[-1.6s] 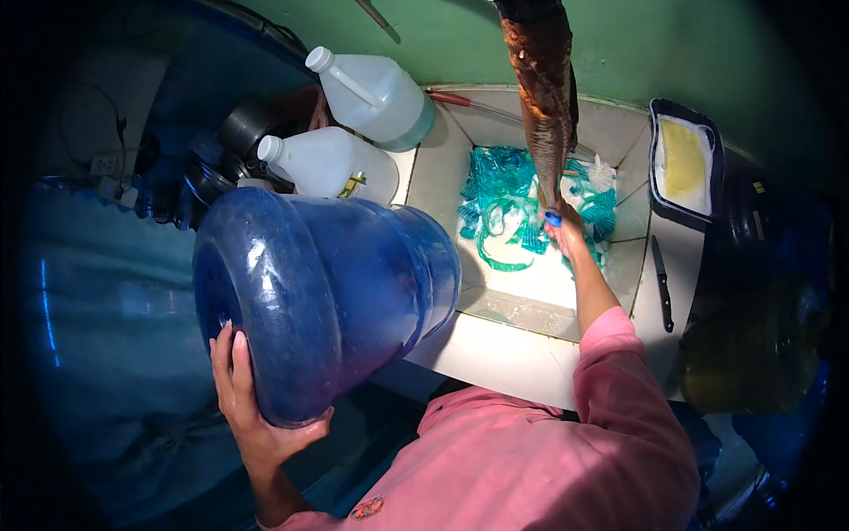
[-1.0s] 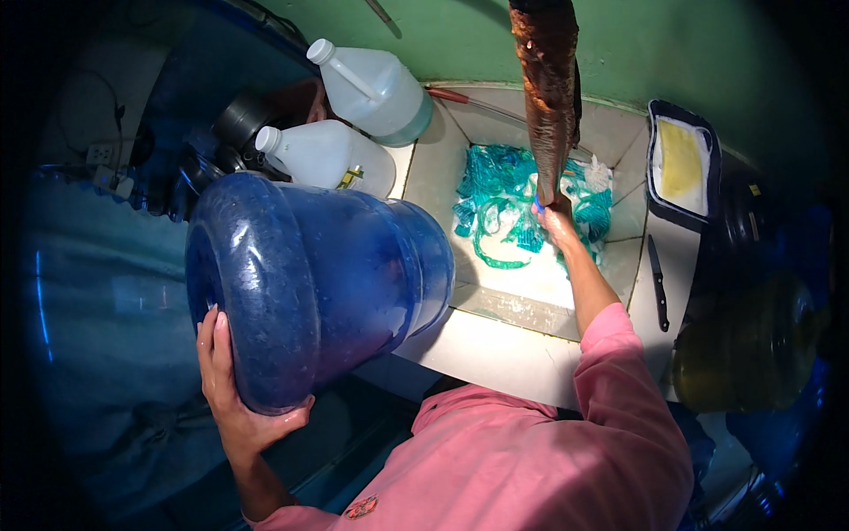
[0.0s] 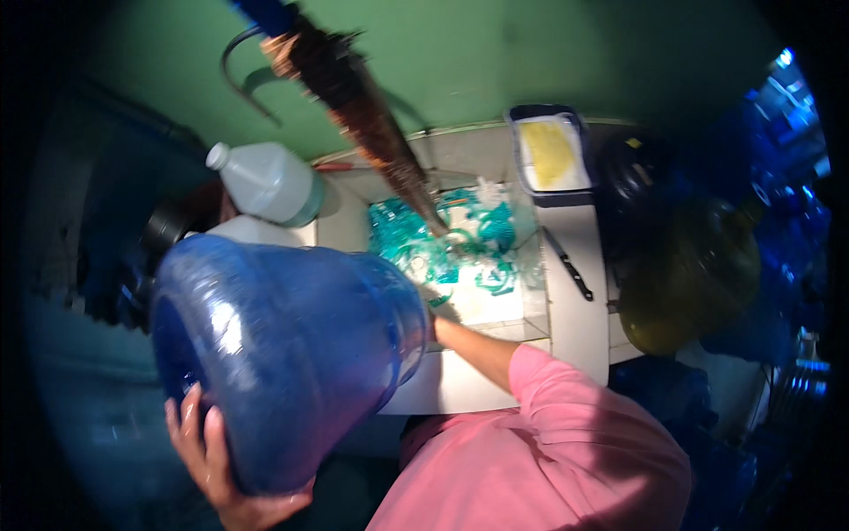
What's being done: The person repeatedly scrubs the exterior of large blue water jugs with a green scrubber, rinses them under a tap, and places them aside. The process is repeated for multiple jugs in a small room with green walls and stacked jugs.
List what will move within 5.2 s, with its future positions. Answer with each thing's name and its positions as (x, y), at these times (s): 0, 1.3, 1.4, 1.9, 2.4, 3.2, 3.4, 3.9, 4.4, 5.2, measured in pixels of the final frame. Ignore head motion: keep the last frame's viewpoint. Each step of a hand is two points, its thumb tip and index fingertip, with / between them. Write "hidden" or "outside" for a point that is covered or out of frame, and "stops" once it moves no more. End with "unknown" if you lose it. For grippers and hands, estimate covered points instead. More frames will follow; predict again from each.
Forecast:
large blue water jug: (289, 345) (576, 239) (710, 205) hidden (755, 126) (740, 140) (731, 138) (727, 145) stops
large blue water jug: hidden hidden hidden hidden hidden hidden hidden (699, 471) (673, 472) (670, 462)
left hand: (312, 479)/(205, 405) (412, 403)/(395, 354) (493, 351)/(473, 273) (520, 348)/(521, 304) (511, 351)/(508, 310) (511, 359)/(505, 319) (507, 365)/(502, 326) (515, 356)/(512, 309) (535, 346)/(542, 299) (393, 367)/(394, 276)
right hand: (399, 285)/(377, 301) (816, 283)/(823, 264) unknown

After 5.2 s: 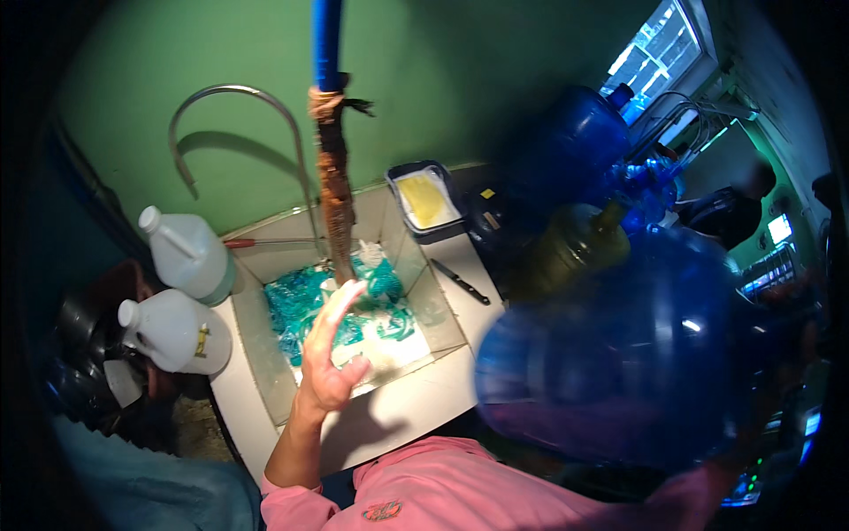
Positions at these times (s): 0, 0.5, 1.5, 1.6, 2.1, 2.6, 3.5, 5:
large blue water jug: (617, 352) (326, 315) (369, 335) (372, 334) (361, 338) (359, 342) (321, 348) (348, 320)
small blue jug cap: hidden (326, 292) hidden hidden (351, 317) (350, 320) (191, 365) hidden
yellow soapy sponge: (423, 199) (423, 199) (352, 311) (352, 310) (381, 301) (423, 307) (418, 294) (424, 201)
left hand: (378, 362)/(354, 291) (343, 316)/(333, 284) (392, 325)/(383, 296) (387, 316)/(377, 293) (375, 314)/(353, 294) (373, 319)/(347, 296) (227, 349)/(210, 335) (361, 292)/(347, 273)
right hand: (792, 343)/(792, 294) (321, 235)/(359, 175) (364, 320)/(346, 299) (364, 324)/(349, 306) (359, 289)/(350, 282) (388, 291)/(378, 292) (399, 277)/(383, 274) (297, 299)/(305, 285)

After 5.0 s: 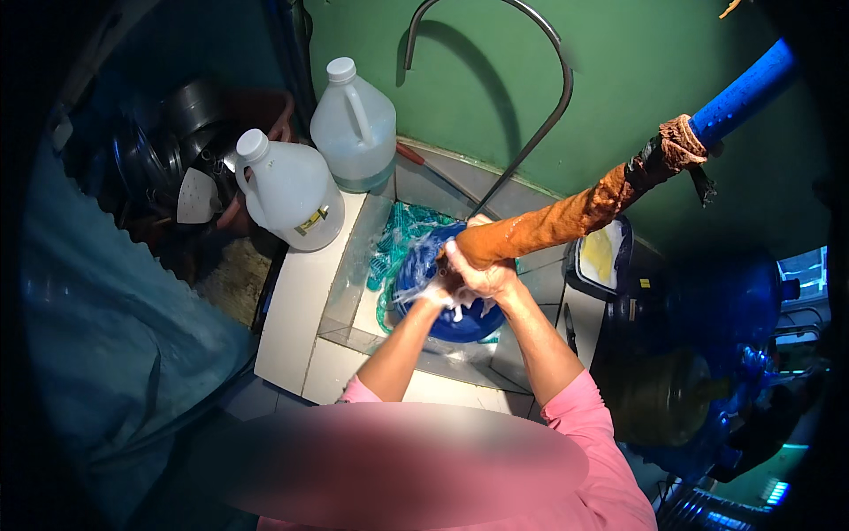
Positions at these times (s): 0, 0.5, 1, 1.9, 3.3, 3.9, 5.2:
large blue water jug: (451, 289) (453, 286) (459, 280) (462, 280) (459, 294) (458, 296) (465, 300)
blue hose with brown cloth sleeve: (577, 212) (579, 197) (586, 213) (573, 182) (558, 185) (558, 193) (558, 202)
left hand: (490, 284)/(490, 256) (489, 286)/(473, 241) (491, 278)/(473, 235) (522, 254)/(518, 223) (504, 242)/(493, 237) (502, 252)/(496, 243) (502, 252)/(499, 243)
right hand: (439, 253)/(456, 245) (457, 256)/(459, 256) (501, 298)/(512, 301) (460, 257)/(472, 239) (458, 251)/(467, 241) (460, 252)/(470, 243) (464, 254)/(474, 246)

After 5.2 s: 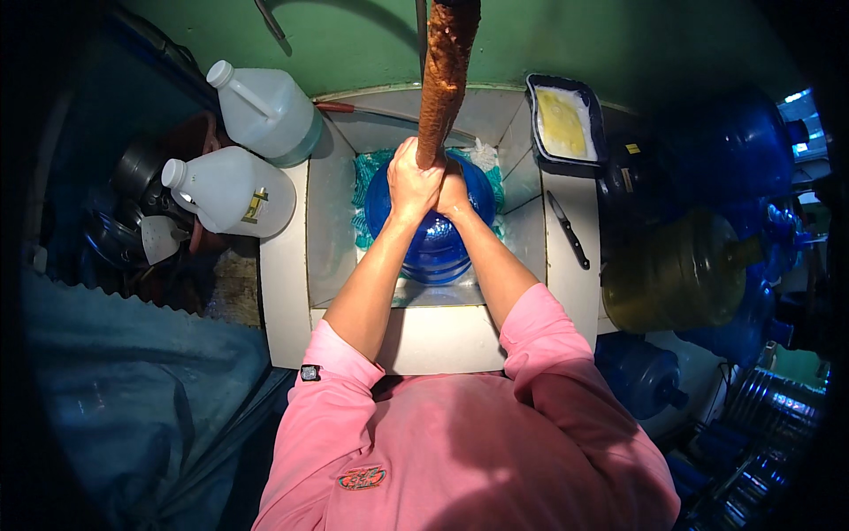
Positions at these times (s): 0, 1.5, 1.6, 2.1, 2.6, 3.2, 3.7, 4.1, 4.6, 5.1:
large blue water jug: (430, 219) (478, 181) (474, 254) (439, 188) (193, 154) (176, 154) (170, 154) (181, 150) (195, 146) (210, 164)
blue hose with brown cloth sleeve: (444, 73) outside stops
left hand: (439, 155)/(433, 148) (371, 237)/(383, 202) (348, 246)/(361, 203) (324, 268)/(308, 199) unknown
right hand: (410, 173)/(419, 161) (733, 244)/(719, 221) (717, 263)/(700, 239) (652, 229)/(640, 212) (379, 166)/(368, 168) (382, 182)/(366, 176) (375, 189)/(361, 185) (377, 195)/(363, 192) (380, 197)/(365, 199) (369, 203)/(354, 211)

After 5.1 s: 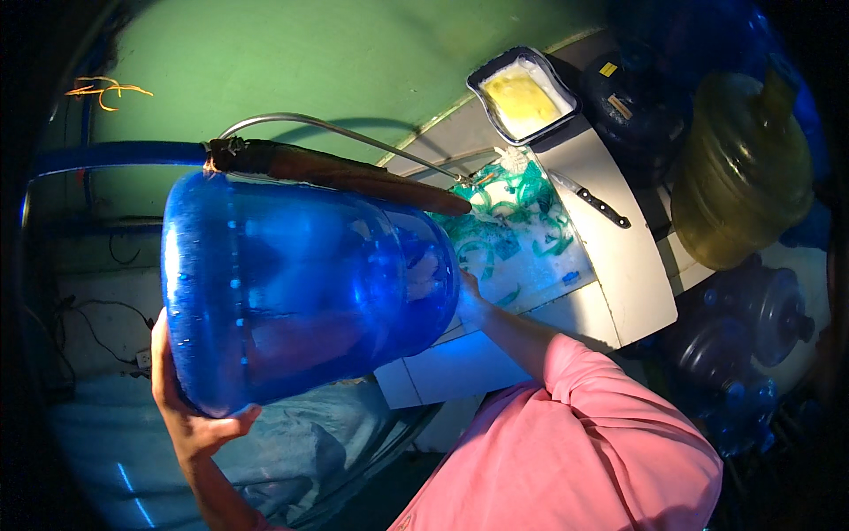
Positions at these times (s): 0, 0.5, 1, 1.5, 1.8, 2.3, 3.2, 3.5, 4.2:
large blue water jug: (305, 289) (442, 258) (489, 241) (485, 238) (487, 238) (493, 242) (490, 228) (474, 233) (439, 251)
blue hose with brown cloth sleeve: (332, 170) (332, 170) (332, 170) (322, 162) (357, 153) (363, 139) (378, 130) (384, 126) (331, 145)
left hand: (249, 412)/(178, 309) (351, 305)/(329, 294) (374, 192)/(359, 161) (308, 167)/(322, 150) (375, 176)/(388, 167) (428, 151)/(434, 172) (444, 182)/(445, 167) (446, 185)/(437, 160) (394, 187)/(377, 147)
right hand: (447, 259)/(438, 268) (559, 172)/(550, 176) (444, 216)/(452, 200) (437, 206)/(450, 188) (437, 210)/(448, 187) (453, 232)/(454, 210) (451, 214)/(454, 189) (441, 218)/(437, 185) (405, 225)/(401, 193)

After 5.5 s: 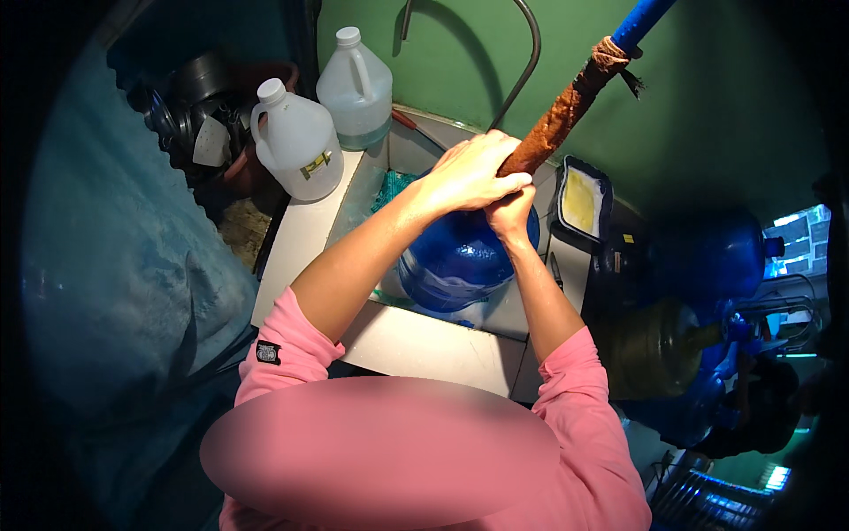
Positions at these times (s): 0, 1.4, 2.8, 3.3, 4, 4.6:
large blue water jug: (464, 250) (435, 204) (330, 208) (340, 211) (395, 180) (413, 190)
small blue jug cap: hidden hidden hidden (447, 246) (439, 217) (446, 212)
blue hose with brown cloth sleeve: (560, 117) (504, 91) stops
left hand: (526, 179)/(514, 153) (348, 255)/(326, 189) (310, 326)/(259, 194) (319, 329)/(272, 200) (358, 311)/(353, 190) (375, 311)/(376, 194)
right hand: (480, 181)/(485, 169) (593, 241)/(572, 225) (443, 319)/(445, 317) (448, 236)/(444, 237) (456, 205)/(442, 201) (459, 198)/(446, 193)

